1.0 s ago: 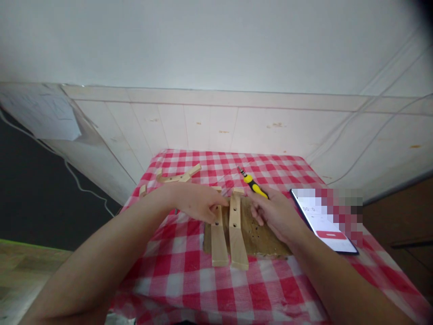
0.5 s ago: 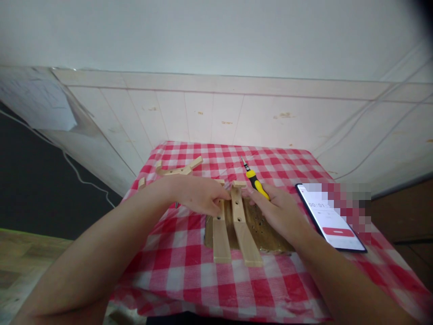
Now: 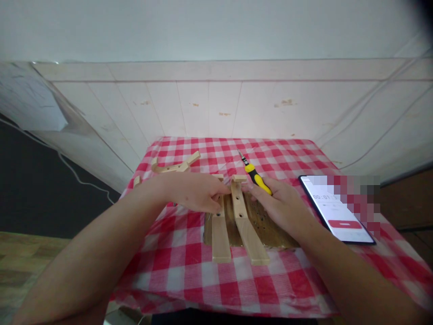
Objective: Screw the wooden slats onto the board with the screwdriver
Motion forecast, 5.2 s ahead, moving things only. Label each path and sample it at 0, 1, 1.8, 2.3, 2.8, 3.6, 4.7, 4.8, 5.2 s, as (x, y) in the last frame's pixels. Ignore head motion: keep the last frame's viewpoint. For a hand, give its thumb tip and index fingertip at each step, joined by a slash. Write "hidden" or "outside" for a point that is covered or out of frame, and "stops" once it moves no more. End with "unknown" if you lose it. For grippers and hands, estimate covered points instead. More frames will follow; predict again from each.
left hand: (215, 207)/(228, 208) (219, 206)/(221, 209) (220, 206)/(222, 208) (219, 208)/(222, 209) (236, 190)/(236, 195) (231, 191)/(230, 196) (239, 195)/(243, 198) (238, 195)/(241, 198) (236, 196)/(238, 198)
right hand: (245, 183)/(252, 197) (244, 185)/(248, 196) (242, 184)/(250, 200) (244, 185)/(249, 196) (247, 181)/(250, 193) (248, 178)/(249, 192) (250, 178)/(249, 187) (252, 176)/(249, 183) (253, 175)/(249, 184)

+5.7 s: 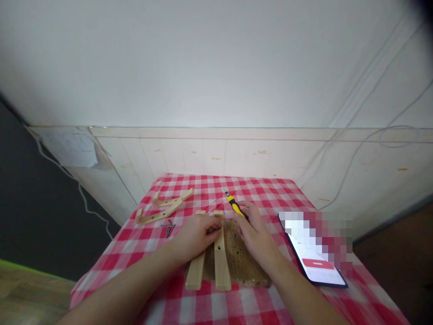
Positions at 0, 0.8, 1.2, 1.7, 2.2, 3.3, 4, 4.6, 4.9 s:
yellow and black screwdriver: (235, 207) (234, 208) (224, 210) (220, 212) (222, 212) (217, 207) (215, 210) (220, 206) (224, 210)
right hand: (235, 211)/(233, 204) (226, 208)/(237, 217) (220, 203)/(228, 212) (217, 201)/(227, 209) (217, 203)/(227, 210) (215, 195)/(216, 202) (217, 207)/(216, 214) (218, 198)/(227, 205) (220, 198)/(234, 205)

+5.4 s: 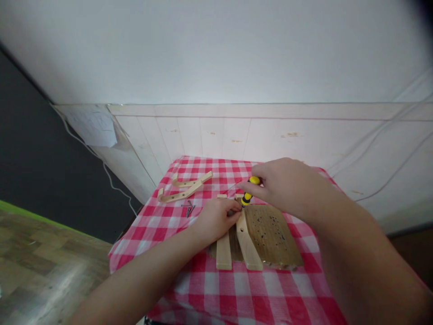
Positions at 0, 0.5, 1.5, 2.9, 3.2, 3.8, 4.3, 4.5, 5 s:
right hand: (246, 182)/(260, 189) (253, 181)/(266, 192) (246, 177)/(255, 186) (244, 183)/(253, 189) (250, 181)/(241, 188) (243, 180)/(251, 187) (245, 181)/(252, 183) stops

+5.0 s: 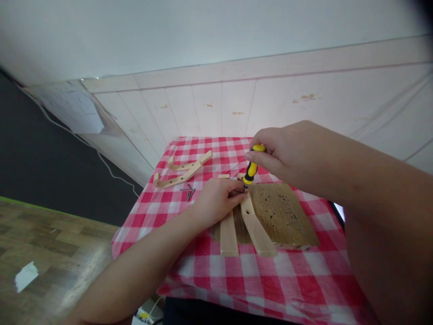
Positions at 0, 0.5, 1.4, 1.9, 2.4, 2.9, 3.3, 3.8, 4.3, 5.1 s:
right hand: (247, 154)/(253, 158) (260, 163)/(263, 171) (251, 160)/(247, 162) (248, 158)/(253, 165) (253, 159)/(264, 169) (242, 161)/(262, 169) (254, 170)/(253, 179) (246, 158)/(243, 158) (244, 162)/(256, 162) (253, 162)/(258, 172)

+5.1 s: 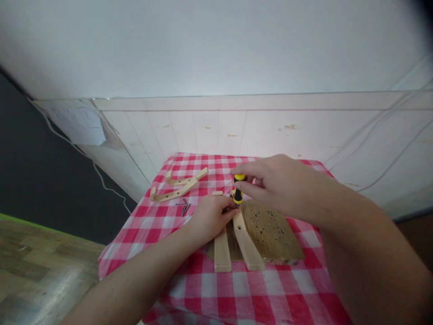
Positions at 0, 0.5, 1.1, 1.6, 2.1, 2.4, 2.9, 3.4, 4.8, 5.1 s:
yellow and black screwdriver: (238, 190) (244, 190) (246, 194) (243, 192) (243, 192) (244, 192) (247, 194) (250, 193) (250, 195) (244, 193)
left hand: (237, 211)/(237, 215) (235, 210)/(238, 215) (235, 210)/(241, 213) (238, 212)/(241, 212) (231, 216)/(238, 215) stops
right hand: (244, 182)/(249, 191) (245, 181)/(252, 191) (246, 189)/(257, 197) (248, 186)/(256, 196) (243, 184)/(247, 193) (239, 179)/(257, 186) (241, 185)/(261, 190) (242, 181)/(262, 187) (245, 186)/(263, 190) (244, 186)/(246, 188)

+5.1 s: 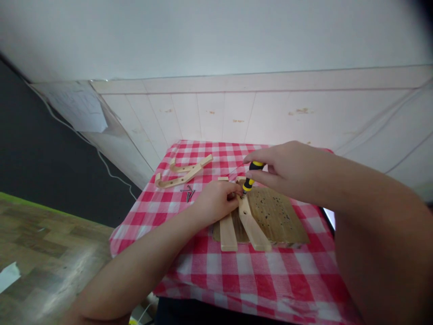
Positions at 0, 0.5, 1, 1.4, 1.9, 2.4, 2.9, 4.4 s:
right hand: (251, 170)/(252, 173) (249, 167)/(255, 173) (251, 166)/(257, 170) (250, 166)/(270, 174) (256, 173)/(263, 180) (248, 165)/(269, 177) (249, 168)/(271, 178) (251, 174)/(261, 180)

